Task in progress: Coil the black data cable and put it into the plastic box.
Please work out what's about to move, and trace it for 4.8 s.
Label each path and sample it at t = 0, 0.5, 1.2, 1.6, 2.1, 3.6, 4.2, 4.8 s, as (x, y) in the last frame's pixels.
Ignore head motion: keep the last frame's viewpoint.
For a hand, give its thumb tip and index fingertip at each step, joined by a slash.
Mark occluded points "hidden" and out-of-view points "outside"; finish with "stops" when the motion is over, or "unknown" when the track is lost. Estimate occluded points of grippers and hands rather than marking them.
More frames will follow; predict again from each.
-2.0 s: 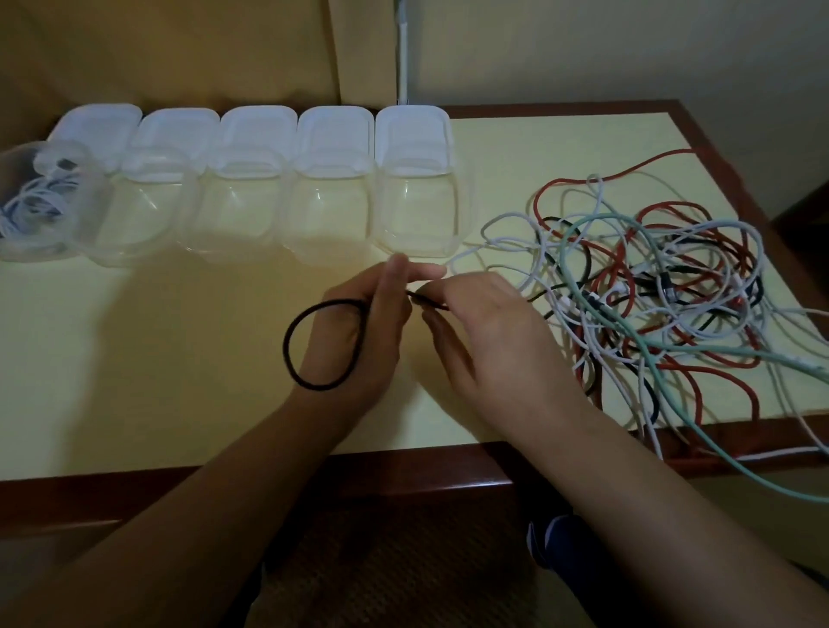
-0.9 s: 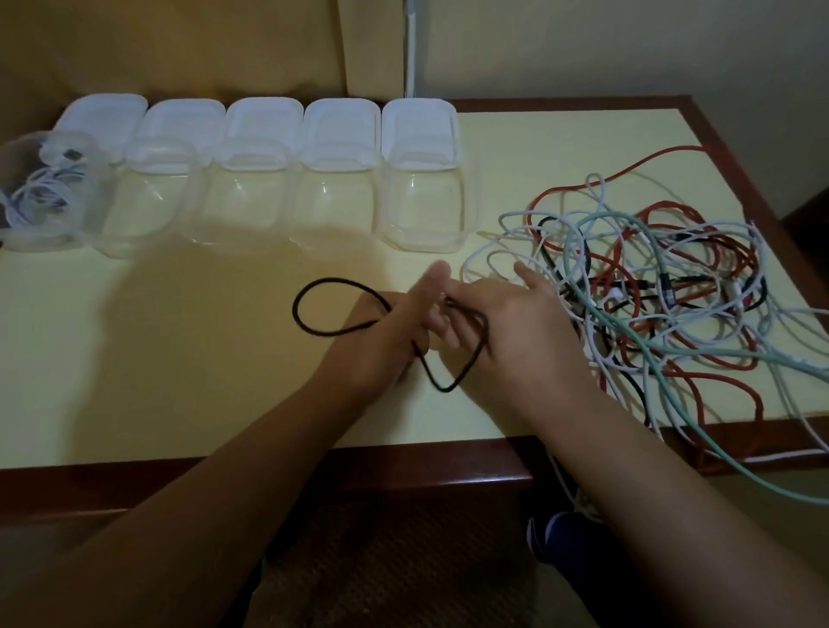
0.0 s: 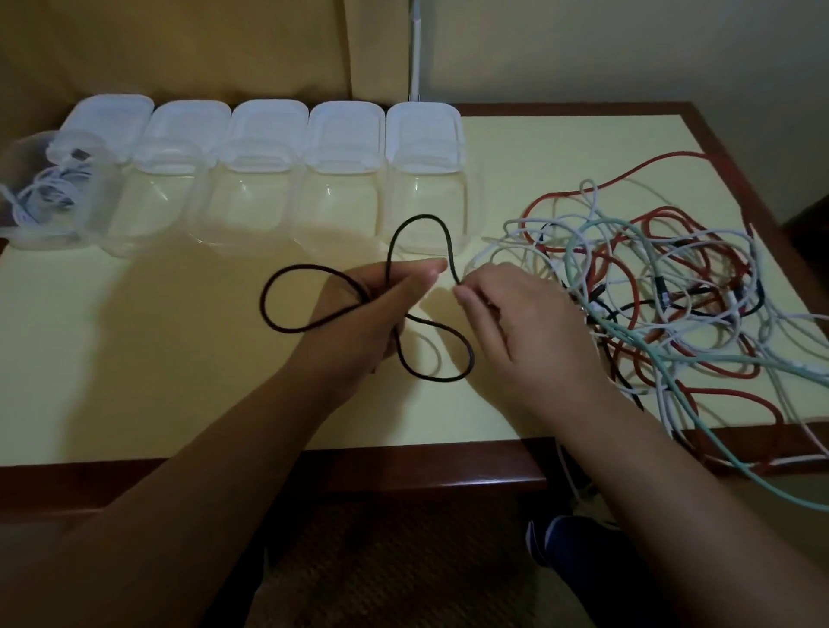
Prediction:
black data cable: (382, 298) (329, 263) (411, 308) (398, 291) (311, 253) (379, 379) (404, 402) (314, 371)
tangle of red, white and green cables: (644, 295) (646, 296) (650, 298) (656, 301) (648, 299) (635, 311) stops
left hand: (435, 269)/(451, 273) (345, 216)/(364, 251) (458, 282)/(471, 312) (441, 275)/(441, 296) (336, 237)/(326, 256) (375, 360)/(390, 387) (398, 315)/(335, 356) (243, 228)/(284, 229)
right hand: (471, 287)/(469, 303) (484, 284)/(495, 321) (480, 288)/(472, 285) (466, 308)/(481, 294) (511, 295)/(505, 289) (387, 325)/(375, 323) (392, 310)/(401, 345) (352, 380)/(372, 438)

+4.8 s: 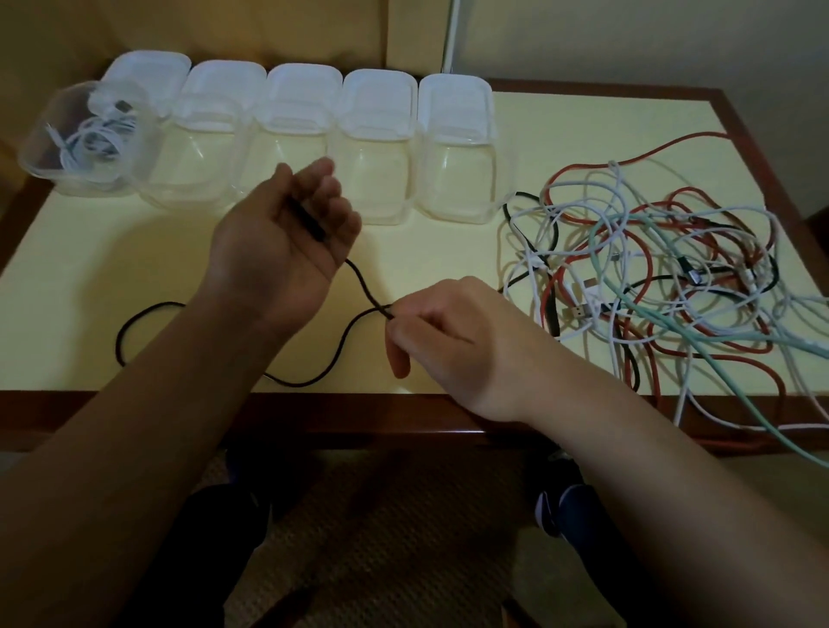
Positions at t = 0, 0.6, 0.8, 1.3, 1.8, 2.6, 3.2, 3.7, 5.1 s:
black data cable: (356, 311) (422, 295) (427, 295) (384, 305) (424, 286) (388, 272) (388, 282) (397, 305) (377, 292)
left hand: (293, 175)/(334, 175) (430, 231)/(447, 301) (422, 227)/(472, 271) (324, 183)/(375, 184) (449, 254)/(449, 312) (376, 203)/(408, 194) (406, 244)/(412, 298) (409, 242)/(439, 249) (407, 265)/(382, 293)
right hand: (393, 319)/(411, 372) (468, 232)/(450, 254) (479, 233)/(464, 265) (445, 352)/(465, 382) (486, 222)/(469, 245) (405, 301)/(426, 328) (415, 259)/(406, 251) (410, 269)/(418, 320) (403, 261)/(419, 284)

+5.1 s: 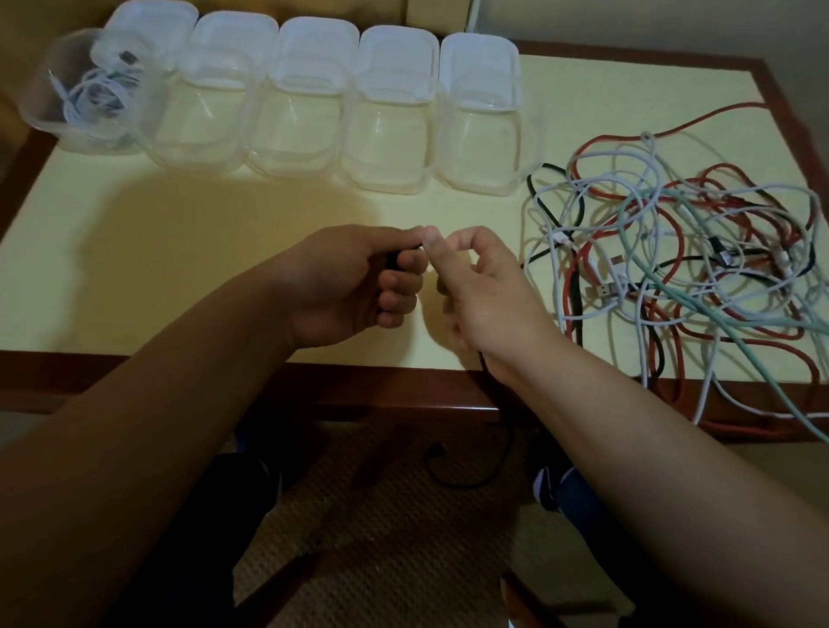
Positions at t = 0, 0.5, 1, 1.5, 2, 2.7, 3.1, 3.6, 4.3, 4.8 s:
black data cable: (399, 262) (376, 226) (414, 272) (446, 265) (383, 241) (407, 242) (414, 254) (420, 234) (382, 216) (396, 223)
left hand: (432, 233)/(407, 261) (373, 177)/(406, 190) (442, 220)/(434, 293) (432, 197)/(411, 229) (357, 165)/(389, 213) (403, 198)/(352, 228) (428, 218)/(371, 255) (405, 194)/(402, 233) (366, 165)/(334, 201) (397, 179)/(357, 207)
right hand: (427, 229)/(441, 255) (400, 268)/(407, 328) (437, 254)/(430, 255) (450, 227)/(441, 271) (399, 274)/(394, 327) (449, 260)/(436, 251) (412, 255)/(416, 263) (439, 215)/(443, 246) (492, 202)/(478, 278) (465, 226)/(449, 222)

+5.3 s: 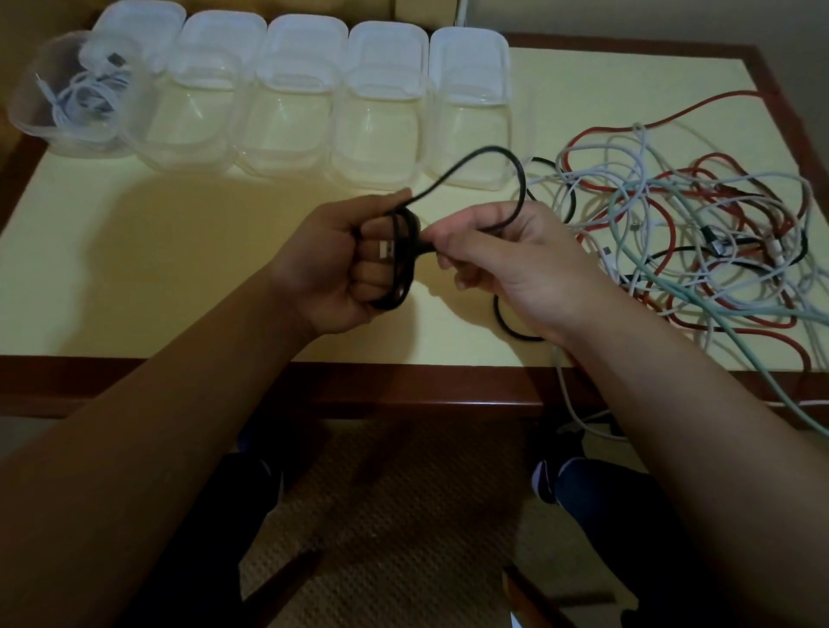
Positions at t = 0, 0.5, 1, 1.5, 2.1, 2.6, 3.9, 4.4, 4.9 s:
black data cable: (405, 249) (421, 262) (339, 201) (416, 261) (414, 274) (476, 174) (473, 204) (487, 280) (480, 274)
left hand: (415, 204)/(373, 228) (414, 207)/(398, 266) (294, 131)/(287, 185) (417, 175)/(393, 250) (416, 161)/(432, 223) (397, 181)/(400, 226) (473, 292)/(480, 297) (431, 255)/(445, 259) (456, 242)/(487, 254)
right hand: (440, 244)/(429, 245) (393, 299)/(391, 291) (441, 364)/(459, 318) (420, 213)/(441, 236) (418, 249)/(411, 294) (514, 159)/(510, 199) (519, 174)/(532, 221) (503, 233)/(546, 267) (500, 233)/(535, 269)

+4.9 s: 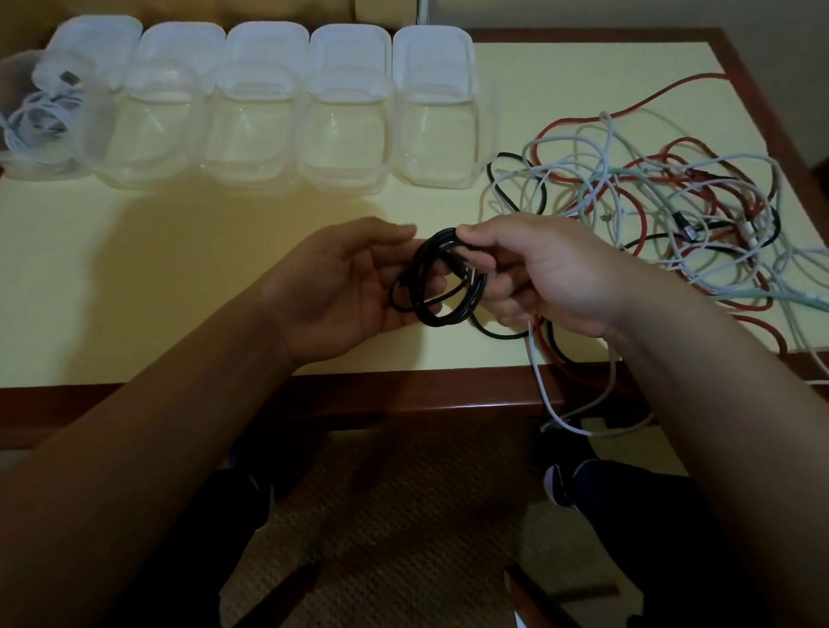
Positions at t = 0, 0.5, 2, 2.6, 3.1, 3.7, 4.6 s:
black data cable: (444, 276) (438, 276) (406, 264) (410, 265) (410, 272) (367, 283) (133, 144)
left hand: (416, 245)/(451, 255) (441, 261)/(434, 218) (392, 250)/(405, 235) (397, 251)/(414, 252) (401, 249)/(419, 242) (350, 276)/(348, 265) (140, 260)/(97, 221)
right hand: (462, 233)/(498, 268) (458, 229)/(491, 262) (410, 213)/(432, 274) (433, 238)/(433, 236) (395, 262)/(413, 266) (379, 300)/(375, 283) (141, 121)/(151, 116)

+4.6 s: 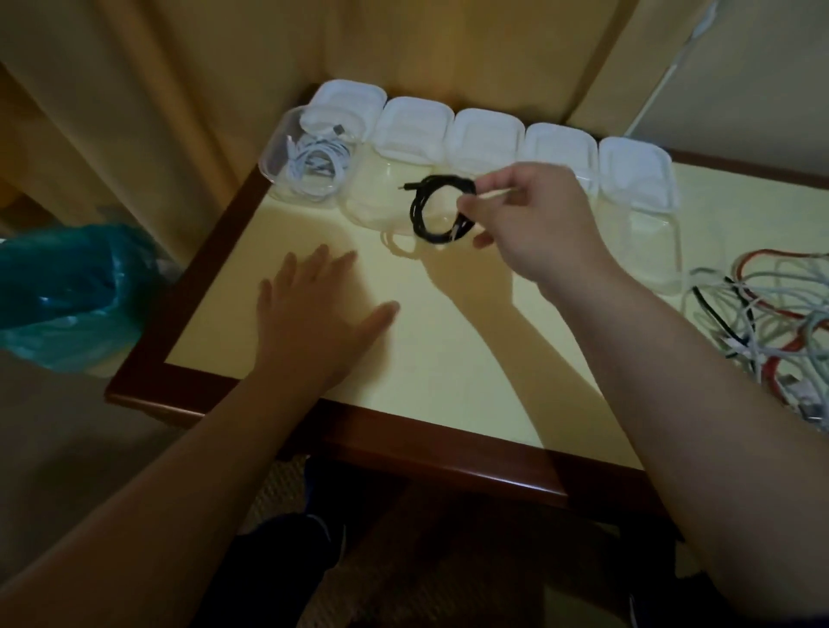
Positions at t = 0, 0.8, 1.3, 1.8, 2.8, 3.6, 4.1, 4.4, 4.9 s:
black data cable: (442, 208) (400, 169) (418, 178) stops
black data cable: (719, 317) (719, 317) (719, 317) (719, 317) (778, 407) (688, 354) (694, 383) (697, 386) (677, 319)
tangle of red, white and green cables: (777, 337) (777, 337) (777, 337) (777, 337) (777, 337) (822, 388) outside outside (824, 385)
left hand: (396, 299)/(348, 253) (422, 315)/(370, 248) (499, 297)/(477, 262) (647, 366)/(674, 361) (737, 377)/(701, 398) (724, 348)/(690, 359) (703, 391)/(693, 332) (675, 380)/(674, 381) (619, 278)/(625, 297)
right hand: (458, 193)/(470, 192) (431, 139)/(432, 144) (613, 213)/(604, 235) (797, 357)/(786, 364) (737, 437)/(731, 433) (686, 391)/(675, 340) (715, 368)/(680, 355) (711, 369)/(689, 352) (702, 379)/(718, 397)

